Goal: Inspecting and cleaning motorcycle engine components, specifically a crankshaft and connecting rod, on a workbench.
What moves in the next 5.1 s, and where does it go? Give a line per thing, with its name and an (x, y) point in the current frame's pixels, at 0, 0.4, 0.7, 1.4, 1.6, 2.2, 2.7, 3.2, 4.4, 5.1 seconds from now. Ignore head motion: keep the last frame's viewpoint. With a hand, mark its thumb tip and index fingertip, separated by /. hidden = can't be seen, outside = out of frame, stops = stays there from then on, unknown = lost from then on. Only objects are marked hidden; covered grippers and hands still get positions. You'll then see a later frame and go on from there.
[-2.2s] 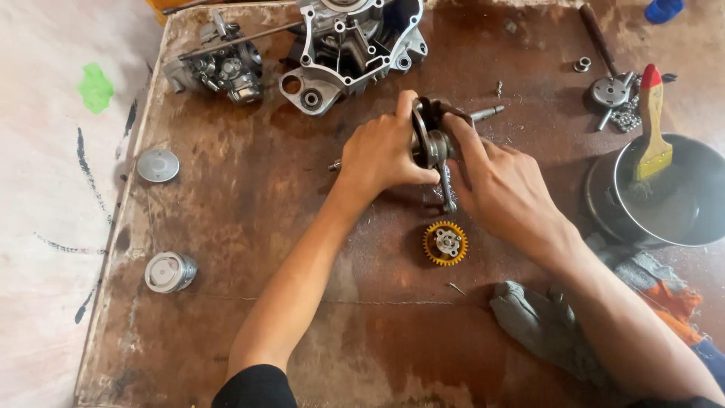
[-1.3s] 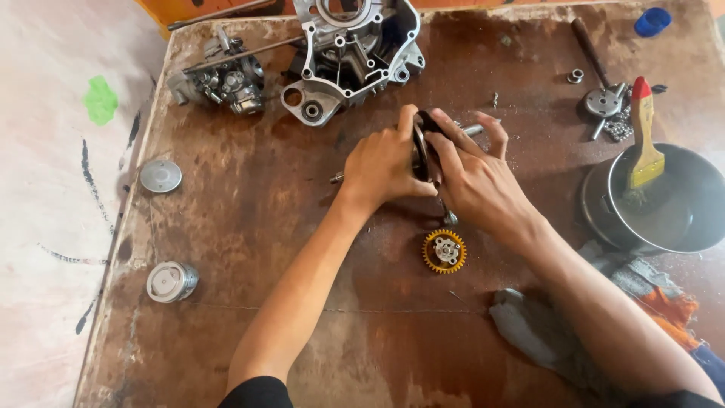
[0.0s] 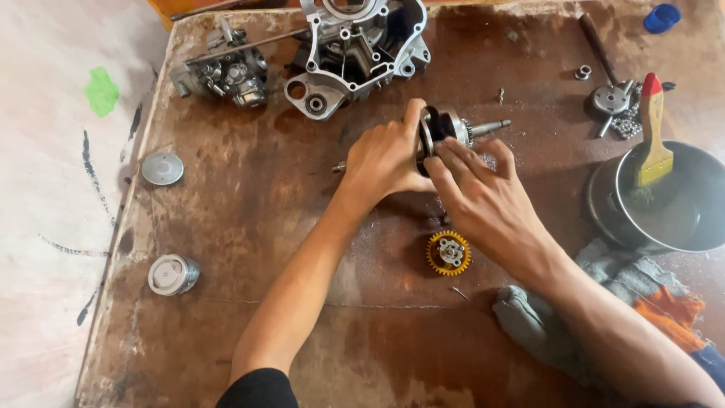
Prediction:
folded piece of brown sandpaper: (451, 143) (450, 127) (446, 128) (450, 143) (446, 133) (442, 138) (447, 143) (448, 145) (447, 133) (455, 140)
left hand: (440, 183)/(417, 110) (429, 168)/(418, 112) (423, 176)/(415, 113) (439, 182)/(417, 112) (429, 176)/(417, 112) (434, 184)/(415, 117) (434, 179)/(416, 110) (432, 176)/(416, 112) (428, 179)/(423, 105) (438, 187)/(420, 105)
right hand: (448, 187)/(435, 154) (456, 174)/(428, 147) (448, 182)/(428, 151) (448, 181)/(435, 161) (448, 182)/(431, 159) (450, 183)/(431, 167) (446, 195)/(436, 180) (450, 196)/(428, 165) (449, 191)/(436, 167) (462, 179)/(450, 152)

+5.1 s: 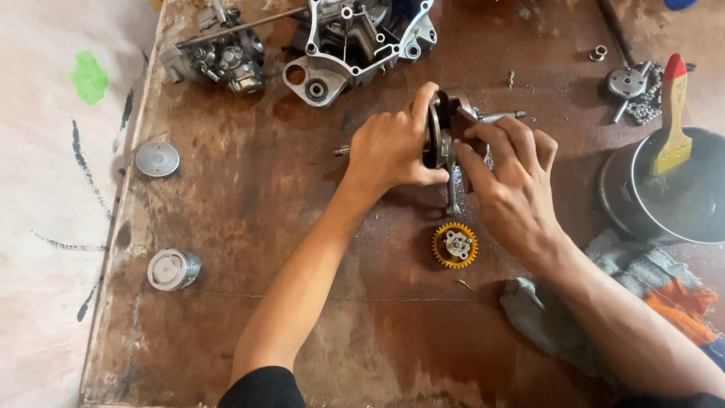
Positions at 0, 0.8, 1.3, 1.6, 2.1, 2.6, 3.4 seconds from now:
folded piece of brown sandpaper: (466, 126) (458, 136) (456, 143) (457, 144) (453, 152) (451, 144) (461, 136)
left hand: (445, 175)/(427, 88) (453, 179)/(430, 95) (444, 176)/(426, 90) (442, 179)/(430, 94) (436, 176)/(430, 93) (435, 164)/(430, 92) (453, 180)/(426, 89)
right hand: (473, 168)/(461, 140) (463, 177)/(451, 141) (475, 174)/(456, 137) (459, 182)/(447, 144) (461, 184)/(451, 142) (457, 183)/(449, 138) (489, 176)/(464, 126)

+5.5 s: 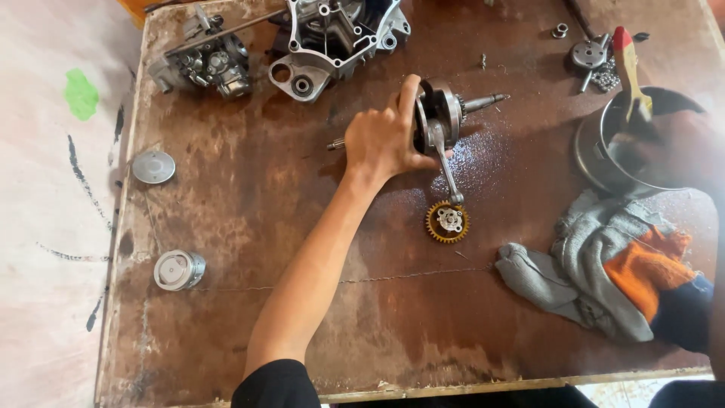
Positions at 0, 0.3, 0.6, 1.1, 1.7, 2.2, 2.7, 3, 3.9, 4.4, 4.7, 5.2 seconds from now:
folded piece of brown sandpaper: hidden hidden (447, 141) (439, 135) (453, 126) (468, 131) (458, 135) (450, 130) (454, 118) (454, 131) (458, 141) (471, 153)
left hand: (447, 175)/(409, 79) (441, 174)/(406, 82) (437, 169)/(404, 81) (421, 166)/(411, 80) (429, 171)/(415, 83) (443, 165)/(412, 85) (452, 157)/(410, 91) (445, 162)/(410, 91) (446, 158)/(401, 84) (446, 158)/(401, 96) stops

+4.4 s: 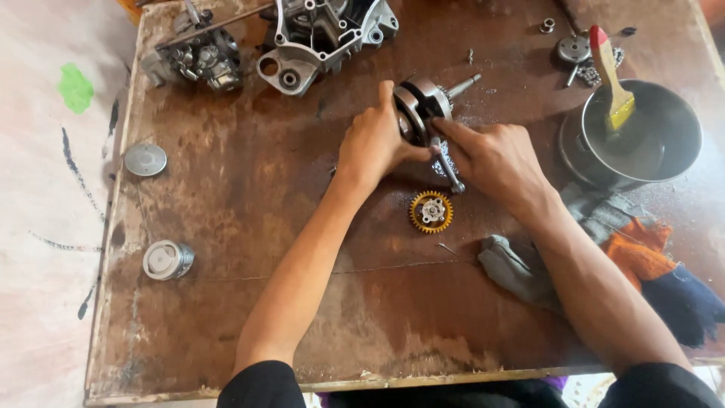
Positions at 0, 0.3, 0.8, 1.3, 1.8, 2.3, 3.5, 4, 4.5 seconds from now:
folded piece of brown sandpaper: (438, 129) (442, 139) (455, 151) (457, 149) (447, 149) (443, 125) (469, 97) (462, 100) (460, 101)
right hand: (451, 153)/(440, 124) (443, 156)/(435, 126) (446, 162)/(436, 136) (450, 152)/(438, 128) (446, 156)/(435, 126) (443, 147)/(436, 120) (472, 103)/(467, 85) (470, 107)/(461, 88) (471, 107)/(460, 87)

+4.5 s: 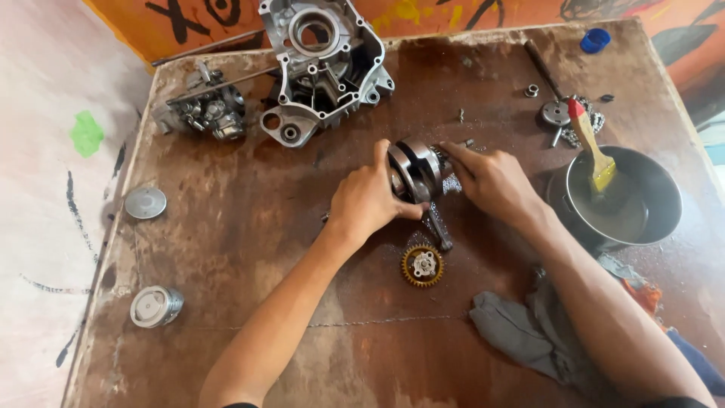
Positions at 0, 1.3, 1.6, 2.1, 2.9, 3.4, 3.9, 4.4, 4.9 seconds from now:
folded piece of brown sandpaper: (446, 155) (462, 156) (450, 154) (455, 151) (450, 155) stops
left hand: (423, 215)/(382, 144) (427, 217)/(380, 149) (428, 218)/(379, 148) (431, 217)/(378, 145) (429, 213)/(378, 148) (426, 196)/(374, 148) (430, 199)/(372, 143) (431, 211)/(380, 142) (429, 210)/(376, 144)

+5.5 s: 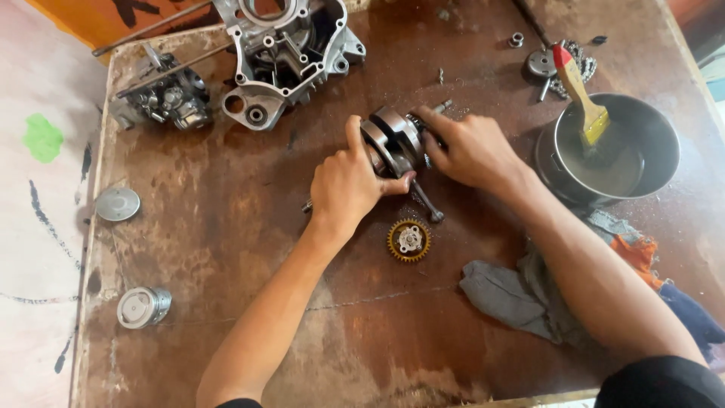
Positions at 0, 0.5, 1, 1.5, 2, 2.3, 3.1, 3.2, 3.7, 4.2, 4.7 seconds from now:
steel crankshaft with connecting rod: (391, 143) (387, 140) (389, 142) (390, 145) (390, 142) (386, 157) (387, 145) stops
folded piece of brown sandpaper: (426, 125) (420, 121) (422, 117) (441, 104) (428, 112) (424, 126) (401, 113) (403, 109) (430, 97) (417, 106) (423, 120)
left hand: (414, 184)/(348, 120) (414, 184)/(347, 120) (413, 187)/(346, 122) (416, 188)/(349, 126) (416, 183)/(348, 124) (409, 191)/(332, 116) (357, 207)/(291, 126) (323, 208)/(277, 147) (297, 201)/(262, 155) (351, 205)/(294, 133) (343, 190)/(282, 121)
right hand: (427, 137)/(419, 104) (431, 133)/(421, 103) (424, 123)/(422, 106) (440, 114)/(437, 104) (431, 125)/(423, 102) (433, 124)/(424, 109) (411, 119)/(402, 94) (415, 112)/(405, 88) (434, 109)/(425, 85) (429, 111)/(416, 86) (429, 129)/(417, 107)

